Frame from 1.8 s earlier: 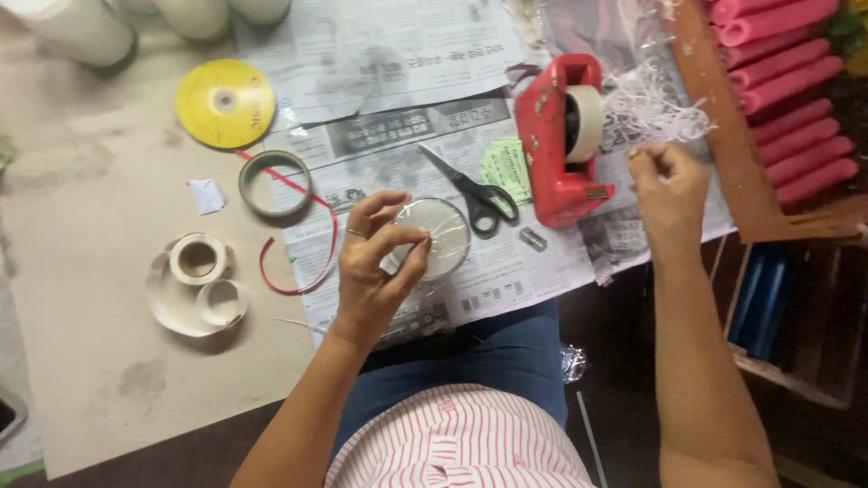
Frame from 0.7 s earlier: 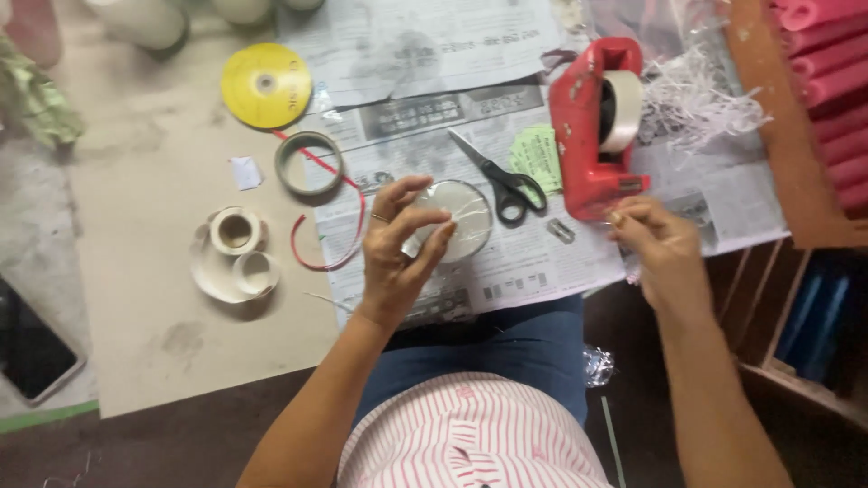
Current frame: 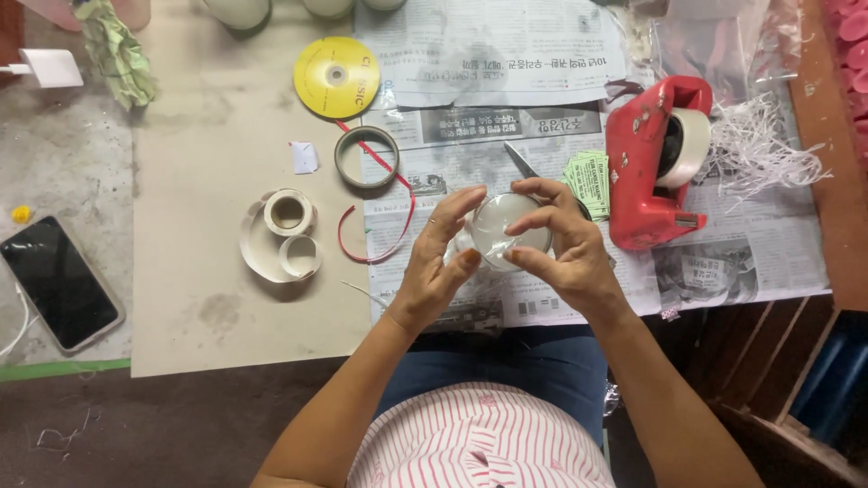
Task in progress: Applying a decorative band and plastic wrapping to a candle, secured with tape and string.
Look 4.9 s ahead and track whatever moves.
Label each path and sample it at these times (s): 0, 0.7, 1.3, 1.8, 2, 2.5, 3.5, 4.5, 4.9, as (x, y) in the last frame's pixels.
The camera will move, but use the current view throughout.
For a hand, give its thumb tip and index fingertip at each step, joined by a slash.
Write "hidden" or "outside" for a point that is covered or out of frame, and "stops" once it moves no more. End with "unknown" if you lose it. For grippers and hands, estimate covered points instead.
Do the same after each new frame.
plastic-wrapped glass candle with gold rim: (509, 232) (497, 237) (523, 263) (517, 216) (522, 208) (521, 222) (523, 213) (512, 209) (512, 209)
left hand: (477, 255)/(484, 190) (437, 260)/(457, 261) (533, 247)/(525, 225) (518, 263)/(494, 188) (528, 259)/(509, 166) (526, 174)/(523, 175) (503, 185)/(533, 166) (427, 274)/(427, 270) (623, 339)/(618, 329)
right hand: (507, 254)/(510, 233) (484, 196)/(476, 204) (573, 255)/(559, 209) (522, 252)/(552, 173) (560, 212)/(568, 203) (564, 195)/(561, 189) (568, 174)/(561, 171) (772, 212)/(763, 211) (739, 209)/(732, 212)

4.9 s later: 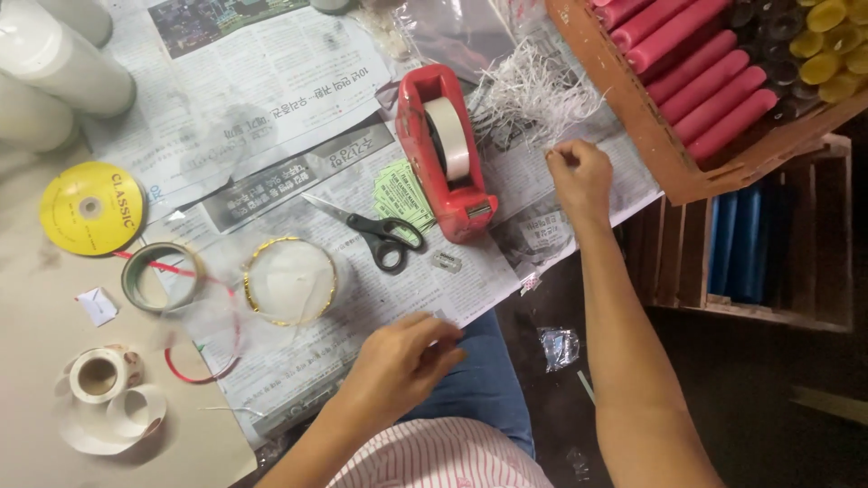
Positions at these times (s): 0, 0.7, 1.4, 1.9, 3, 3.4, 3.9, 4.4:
plastic-wrapped glass candle with gold rim: (294, 281) (294, 281) (294, 281) (294, 281) (299, 279) (313, 286) stops
bundle of white strings: (537, 95) (535, 127) (536, 121) (532, 113) stops
left hand: (462, 354)/(456, 345) (529, 222)/(532, 231) (545, 229)/(540, 248) (489, 307)/(479, 313) (303, 350)/(212, 239) (306, 279)/(302, 254) (304, 283)/(298, 279) (337, 290)/(327, 270)
right hand: (552, 155)/(549, 160) (537, 201)/(523, 207) (545, 162)/(532, 168) (572, 134)/(569, 131) (338, 326)/(331, 216) (293, 311)/(294, 277) (327, 291)/(315, 286) (260, 303)/(252, 300)

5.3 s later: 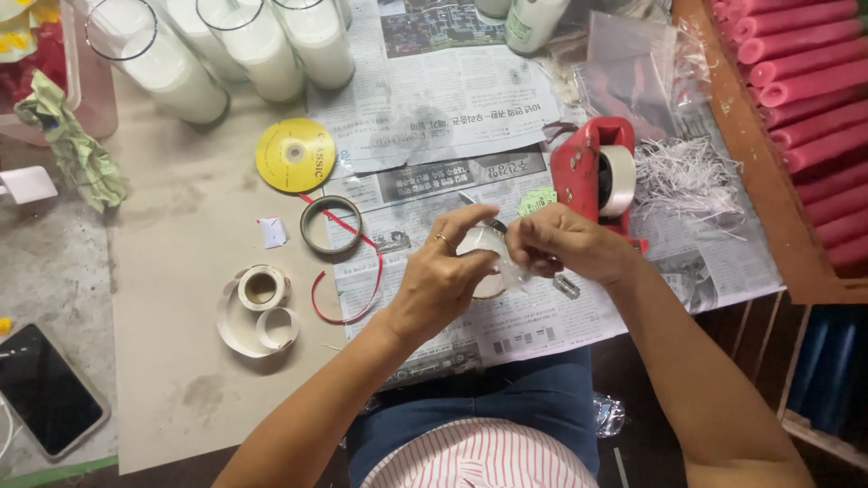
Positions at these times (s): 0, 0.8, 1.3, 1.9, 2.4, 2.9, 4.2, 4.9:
plastic-wrapped glass candle with gold rim: (486, 262) (488, 265) (483, 273) (477, 264) (616, 298) (573, 365) (474, 271) (480, 271)
piece of white string: (509, 247) (519, 254) (494, 248) (509, 257) (541, 276) (604, 314) (502, 250) (492, 229)
left hand: (498, 259)/(491, 263) (499, 260)/(492, 266) (493, 260)/(487, 265) (482, 245)/(490, 256) (620, 341)/(653, 322) (661, 406)/(636, 394) (469, 258)/(498, 257) (480, 257)/(505, 262)
right hand: (520, 223)/(522, 268) (533, 231)/(527, 230) (493, 240)/(490, 237) (527, 256)/(519, 266) (528, 332)/(538, 358) (616, 305)/(585, 298) (535, 219)/(530, 235) (493, 188)/(494, 196)

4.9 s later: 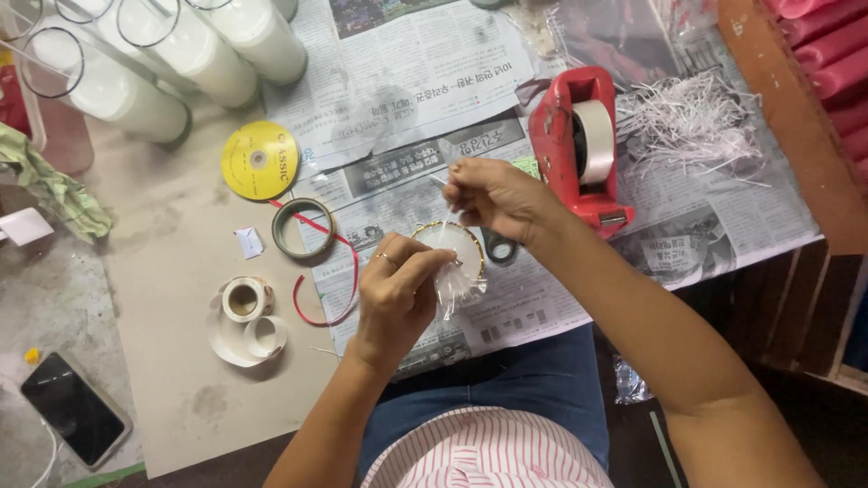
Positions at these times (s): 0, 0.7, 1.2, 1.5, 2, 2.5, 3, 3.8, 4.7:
plastic-wrapped glass candle with gold rim: (450, 262) (558, 321) (654, 397) (653, 469) (421, 299) (444, 271) (450, 261) (456, 270) (454, 268)
piece of white string: (448, 220) hidden hidden hidden (425, 264) (431, 242) (478, 252) (458, 289) (423, 284)
left hand: (427, 255)/(451, 259) (533, 432)/(577, 390) (557, 469)/(604, 447) outside (412, 296)/(426, 312) (430, 261)/(452, 274) (436, 261)/(452, 259) (457, 250)/(443, 254) (430, 253)/(423, 254)
right hand: (454, 171)/(456, 179) (468, 427)/(471, 398) (501, 327)/(507, 345) (582, 349)/(584, 360) (439, 216)/(439, 237) (424, 188)/(428, 202) (509, 214)/(510, 224) (455, 336)/(451, 341) (389, 338)/(397, 350)

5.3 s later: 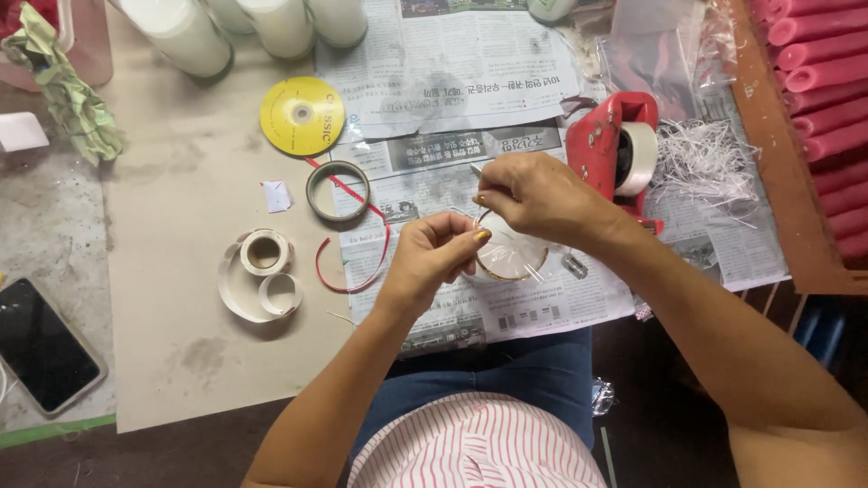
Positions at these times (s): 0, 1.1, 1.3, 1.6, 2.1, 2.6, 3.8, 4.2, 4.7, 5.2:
plastic-wrapped glass candle with gold rim: (509, 247) (509, 247) (509, 247) (509, 247) (509, 247) (509, 247) (481, 238) stops
black-handled scissors: (488, 183) (488, 183) (488, 183) (488, 183) (488, 183) (488, 183) (488, 183) (497, 194) (577, 316) (519, 284)
piece of white string: (483, 222) (483, 218) (485, 223) (509, 215) (537, 213) (510, 239) (482, 238) (482, 238) (474, 233) (477, 245)
left hand: (484, 234)/(484, 235) (476, 222)/(475, 228) (470, 229)/(470, 239) (467, 261)/(467, 271) (456, 248)/(458, 256) (472, 237)/(472, 248) (459, 277)/(459, 281) (443, 236)/(438, 242) (462, 215)/(459, 218) (465, 259)/(464, 267)
right hand: (480, 199)/(486, 199) (488, 212)/(500, 211) (492, 199)/(505, 197) (522, 193)/(537, 196) (562, 182)/(563, 192) (539, 177)/(540, 188) (534, 202)/(530, 200) (530, 239)/(530, 225) (622, 384)/(570, 316) (548, 332)/(500, 303)

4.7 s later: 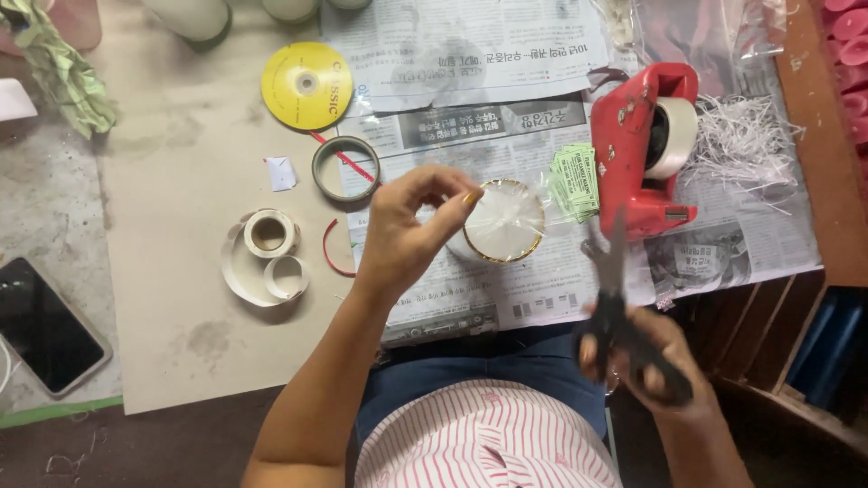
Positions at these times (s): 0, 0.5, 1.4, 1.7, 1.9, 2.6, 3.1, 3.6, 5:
black-handled scissors: (614, 319) (543, 279) (535, 257) (534, 254) (544, 251) stops
thin red ribbon: (369, 176) (369, 176) (396, 206) (387, 208) (373, 237) (383, 243) (382, 235) (382, 235) (421, 192)
dark thin tape roll: (346, 169) (346, 169) (346, 169) (346, 169) (346, 169) (346, 169) (322, 172) (253, 155) (253, 155)
left hand: (478, 197)/(475, 199) (481, 246)/(480, 254) (365, 274)/(357, 267) (379, 263)/(376, 263) (376, 251)/(377, 248) (365, 228)/(368, 221) (346, 205)/(340, 202) (324, 196)/(324, 188) (493, 222)/(505, 210)
right hand: (644, 379)/(587, 305) (566, 322)/(514, 289) (543, 266)/(547, 235) (540, 266)/(549, 246) (510, 285)/(508, 276) (446, 275)/(431, 270) (423, 317)/(412, 311) (432, 326)/(421, 321) (538, 204)/(539, 204)

